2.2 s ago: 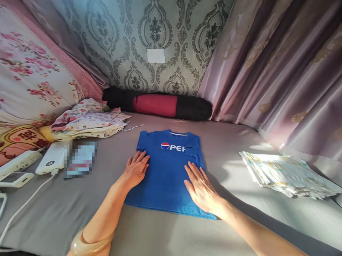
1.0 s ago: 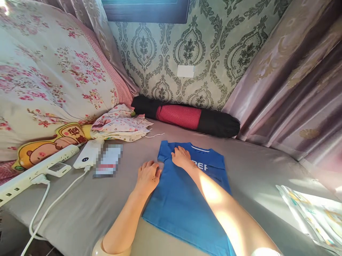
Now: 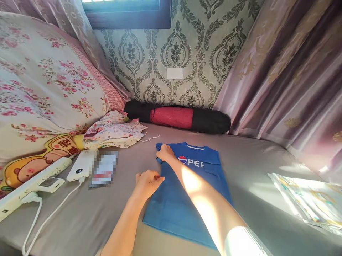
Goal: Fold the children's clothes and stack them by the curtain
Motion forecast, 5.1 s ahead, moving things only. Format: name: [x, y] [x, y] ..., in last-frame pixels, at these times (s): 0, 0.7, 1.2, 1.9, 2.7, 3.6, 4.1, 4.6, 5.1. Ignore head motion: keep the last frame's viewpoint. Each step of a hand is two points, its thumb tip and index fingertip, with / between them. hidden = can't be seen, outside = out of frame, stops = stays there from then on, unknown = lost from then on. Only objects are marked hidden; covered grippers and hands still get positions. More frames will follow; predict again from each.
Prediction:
blue Pepsi children's T-shirt: [186, 187] [197, 189] [198, 190] [198, 191] [196, 188] stops
left hand: [164, 177]/[161, 184] [173, 181]/[168, 187] [179, 178]/[174, 188] [177, 188]/[179, 181] [177, 189]/[181, 180] [169, 178]/[174, 175] [163, 169]/[167, 171] [160, 168]/[163, 168] [159, 168]/[162, 169]
right hand: [159, 155]/[158, 153] [182, 149]/[181, 141] [190, 156]/[189, 146] [194, 153]/[190, 149] [180, 142]/[178, 141] [175, 151]/[178, 145] [171, 163]/[175, 155] [168, 174]/[171, 163] [167, 181]/[170, 168]

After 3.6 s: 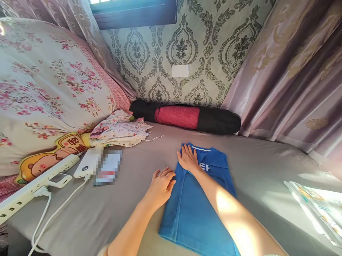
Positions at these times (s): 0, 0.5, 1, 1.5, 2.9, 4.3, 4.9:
left hand: [172, 180]/[177, 177] [166, 171]/[169, 173] [162, 169]/[166, 170] [161, 169]/[164, 170] [167, 174]/[171, 176] stops
right hand: [179, 152]/[183, 146] [174, 164]/[179, 156] [171, 176]/[175, 164] [169, 183]/[173, 170] [205, 155]/[202, 154] [197, 154]/[198, 151] [188, 159]/[185, 151]

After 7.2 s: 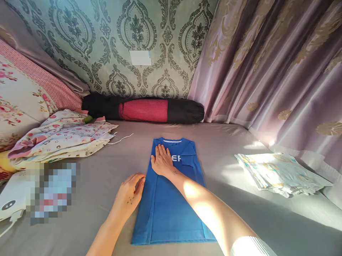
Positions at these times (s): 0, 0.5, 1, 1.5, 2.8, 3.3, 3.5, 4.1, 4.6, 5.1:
blue Pepsi children's T-shirt: [173, 185] [173, 185] [173, 185] [173, 185] [173, 185] [175, 183] [174, 182] [176, 184] [175, 177] [175, 174]
left hand: [144, 178]/[148, 177] [156, 186]/[157, 175] [163, 191]/[161, 176] [161, 205]/[160, 183] [168, 249]/[176, 213] [169, 237]/[171, 238] [170, 230]/[170, 232] [137, 231]/[147, 223] [147, 205]/[146, 200] [150, 196]/[149, 189]
right hand: [153, 156]/[157, 147] [174, 149]/[179, 142] [178, 152]/[182, 146] [187, 186]/[186, 170] [186, 239]/[177, 208] [189, 245]/[179, 226] [204, 229]/[187, 212] [222, 232]/[204, 223] [209, 205]/[205, 201] [211, 199]/[207, 192]

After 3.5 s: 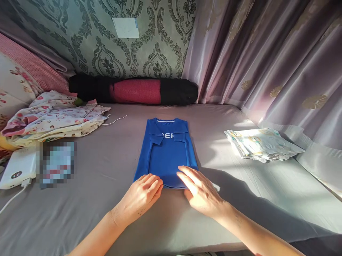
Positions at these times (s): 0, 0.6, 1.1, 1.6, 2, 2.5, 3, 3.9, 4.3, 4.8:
left hand: [161, 186]/[161, 188] [134, 188]/[142, 183] [142, 170]/[142, 167] [144, 163]/[143, 159] [146, 169]/[149, 159] [165, 188]/[169, 167] [161, 182]/[165, 164] [155, 177]/[157, 160] [150, 176]/[152, 157] [150, 178]/[152, 160]
right hand: [191, 185]/[177, 174] [206, 187]/[191, 181] [196, 169]/[193, 167] [198, 165]/[196, 160] [192, 168]/[188, 161] [173, 185]/[168, 167] [176, 182]/[171, 165] [180, 178]/[182, 161] [184, 176]/[188, 158] [185, 179]/[188, 161]

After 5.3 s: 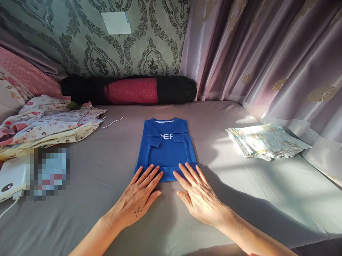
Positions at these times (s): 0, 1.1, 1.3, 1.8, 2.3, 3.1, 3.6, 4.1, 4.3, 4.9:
blue Pepsi children's T-shirt: [166, 150] [167, 147] [167, 148] [167, 152] [168, 154] [167, 140] stops
left hand: [159, 194]/[165, 173] [154, 171]/[154, 172] [152, 175]/[153, 171] [132, 179]/[149, 174] [141, 165]/[142, 164] [145, 130]/[146, 131] [146, 127]/[146, 126] [146, 126]/[145, 127] [145, 127]/[143, 126] [164, 137]/[161, 130]
right hand: [181, 192]/[174, 173] [190, 173]/[178, 169] [195, 170]/[183, 167] [201, 174]/[186, 169] [199, 162]/[195, 161] [188, 128]/[188, 129] [187, 123]/[186, 125] [187, 123]/[187, 124] [188, 123]/[188, 124] [167, 137]/[167, 128]

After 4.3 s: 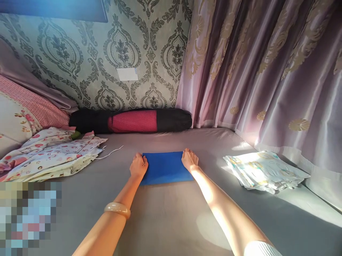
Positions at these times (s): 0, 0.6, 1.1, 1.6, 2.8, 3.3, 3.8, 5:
left hand: [144, 156]/[142, 156] [162, 167]/[159, 160] [162, 168]/[160, 161] [162, 162]/[163, 155] [158, 159]/[153, 153] [153, 161]/[148, 155] [158, 166]/[149, 159] [152, 161]/[150, 156]
right hand: [185, 152]/[185, 153] [165, 167]/[165, 158] [166, 168]/[165, 159] [166, 163]/[164, 155] [171, 158]/[174, 152] [176, 160]/[179, 153] [173, 164]/[177, 156] [175, 160]/[178, 152]

